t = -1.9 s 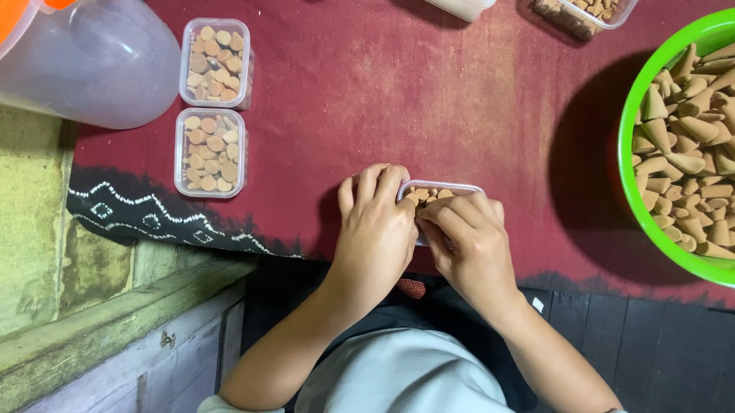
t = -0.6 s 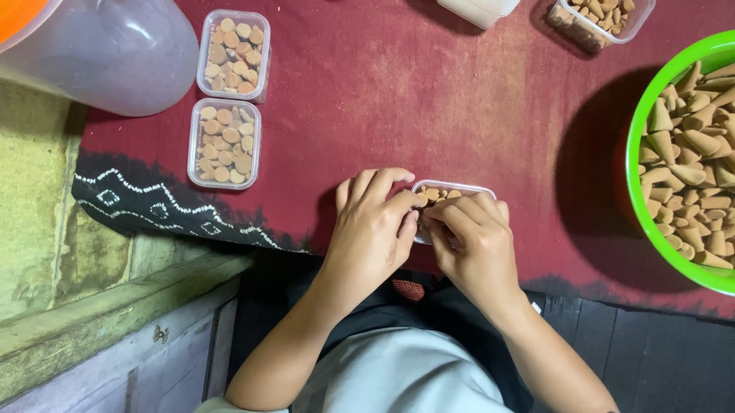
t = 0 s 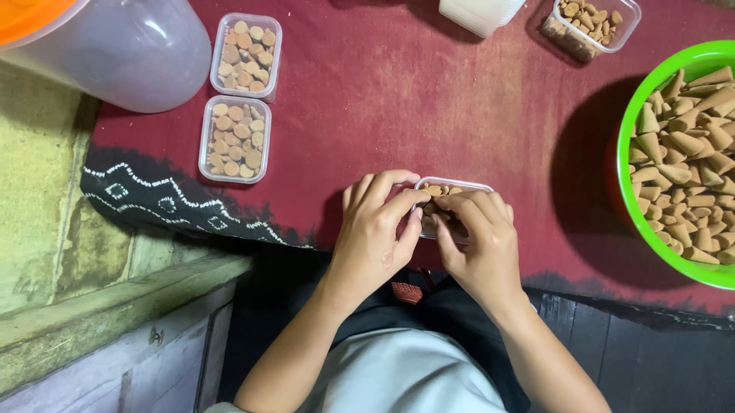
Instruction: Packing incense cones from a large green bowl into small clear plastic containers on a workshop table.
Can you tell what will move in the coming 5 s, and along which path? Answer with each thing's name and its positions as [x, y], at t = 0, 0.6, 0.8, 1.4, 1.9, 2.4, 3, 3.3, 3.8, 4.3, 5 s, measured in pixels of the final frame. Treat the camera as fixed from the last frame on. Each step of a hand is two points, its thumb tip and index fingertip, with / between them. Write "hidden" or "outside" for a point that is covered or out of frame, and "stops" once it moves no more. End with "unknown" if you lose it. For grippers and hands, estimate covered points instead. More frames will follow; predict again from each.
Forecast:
left hand: [418, 213]/[429, 200] [425, 216]/[432, 205] [432, 220]/[438, 213] [456, 224]/[461, 217] [519, 227]/[526, 213] [708, 225]/[719, 215] [727, 194]/outside [723, 193]/outside [709, 201]/outside [691, 229]/[727, 221] [649, 242]/[677, 224]
right hand: [436, 216]/[437, 206] [473, 219]/[475, 214] [484, 223]/[483, 217] [501, 229]/[504, 222] [531, 228]/[530, 219] [701, 225]/[706, 215] [731, 211]/outside [705, 209]/outside [684, 208]/[726, 200] [702, 208]/[725, 204] outside

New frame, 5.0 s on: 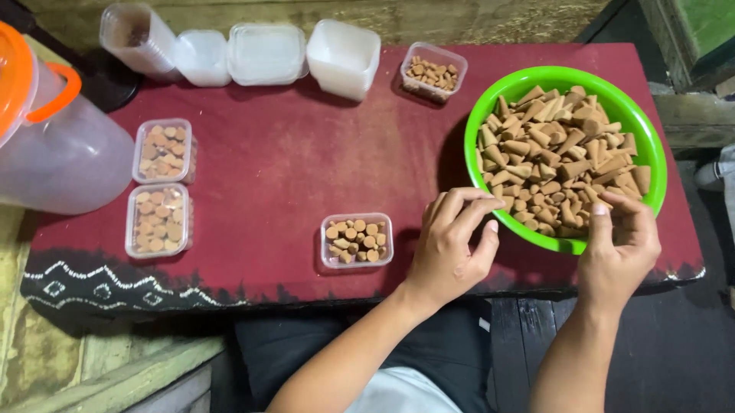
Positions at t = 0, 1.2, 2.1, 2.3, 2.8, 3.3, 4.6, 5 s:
tan incense cone: [598, 202] [373, 243] [366, 249] [365, 247] [362, 245] hidden hidden hidden
left hand: [492, 223]/[503, 204] [355, 263]/[353, 244] [352, 265]/[352, 248] [351, 265]/[351, 246] [348, 261]/[348, 244] [351, 260]/[355, 249] [461, 232]/[461, 234] [490, 217]/[523, 205]
right hand: [603, 203]/[606, 196] [379, 246]/[383, 239] [365, 255]/[365, 251] [364, 254]/[365, 251] [367, 247]/[365, 240] [364, 243]/[363, 233] [493, 235]/[491, 239] [581, 215]/[581, 214]

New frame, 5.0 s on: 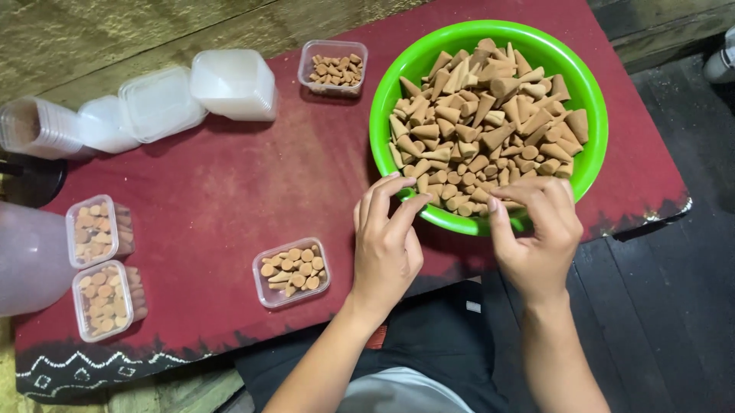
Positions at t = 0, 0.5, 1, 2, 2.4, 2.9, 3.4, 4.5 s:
tan incense cone: hidden [438, 192] [436, 195] [368, 296] [299, 369] [291, 374] [293, 393] [293, 360]
left hand: [400, 220]/[427, 201] [399, 218]/[425, 194] [398, 223]/[424, 199] [350, 316]/[353, 287] [280, 393]/[276, 369] [270, 396]/[271, 374] outside/[274, 389] [275, 377]/[278, 355]
right hand: [493, 195]/[494, 193] [459, 198]/[453, 189] [454, 204]/[449, 192] [386, 301]/[390, 286] [318, 365]/[323, 351] [310, 371]/[313, 356] [311, 393]/[314, 381] [316, 359]/[311, 345]

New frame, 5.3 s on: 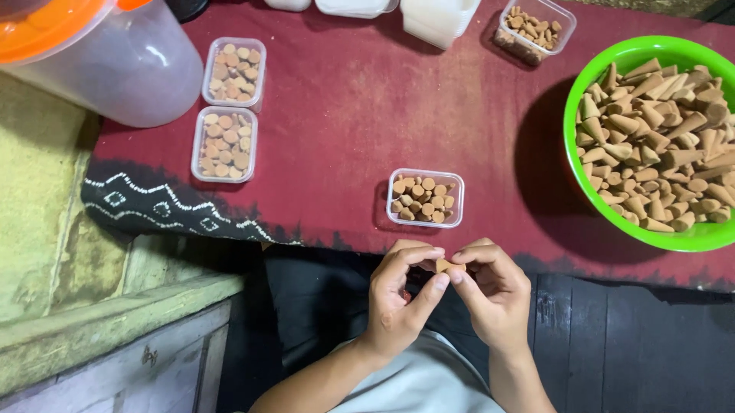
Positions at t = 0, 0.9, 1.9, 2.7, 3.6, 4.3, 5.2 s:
tan incense cone: [448, 265] [416, 197] hidden hidden hidden hidden hidden
left hand: [444, 275]/[442, 254] [389, 199]/[395, 189] [395, 219]/[409, 193] [391, 211]/[404, 194] [392, 208]/[402, 193] [398, 208]/[409, 196] [408, 211]/[414, 199]
right hand: [452, 270]/[454, 262] [431, 204]/[425, 196] [412, 213]/[415, 209] [410, 212]/[411, 212] [413, 205]/[415, 205] [424, 195]/[426, 198] [438, 198]/[441, 184]

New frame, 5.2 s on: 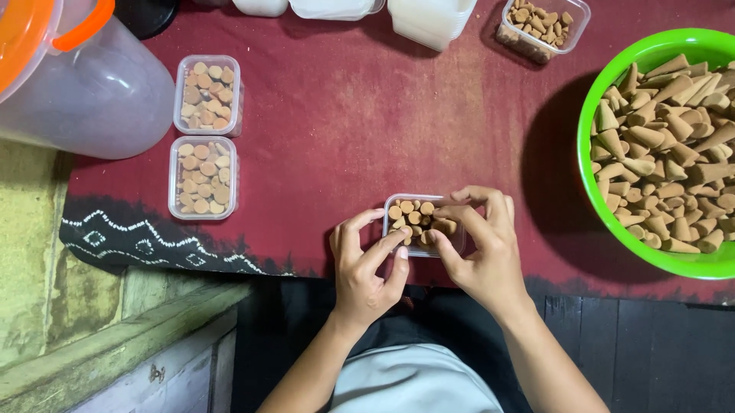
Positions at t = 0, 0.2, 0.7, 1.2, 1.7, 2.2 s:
left hand: [402, 247]/[408, 233] [403, 244]/[409, 232] [403, 247]/[409, 231] [397, 247]/[403, 228] [469, 228]/[466, 201] [632, 216]/[658, 185]
right hand: [434, 229]/[437, 215] [433, 229]/[435, 214] [433, 225]/[434, 216] [440, 223]/[442, 216] [520, 214]/[522, 205] [662, 218]/[674, 206]

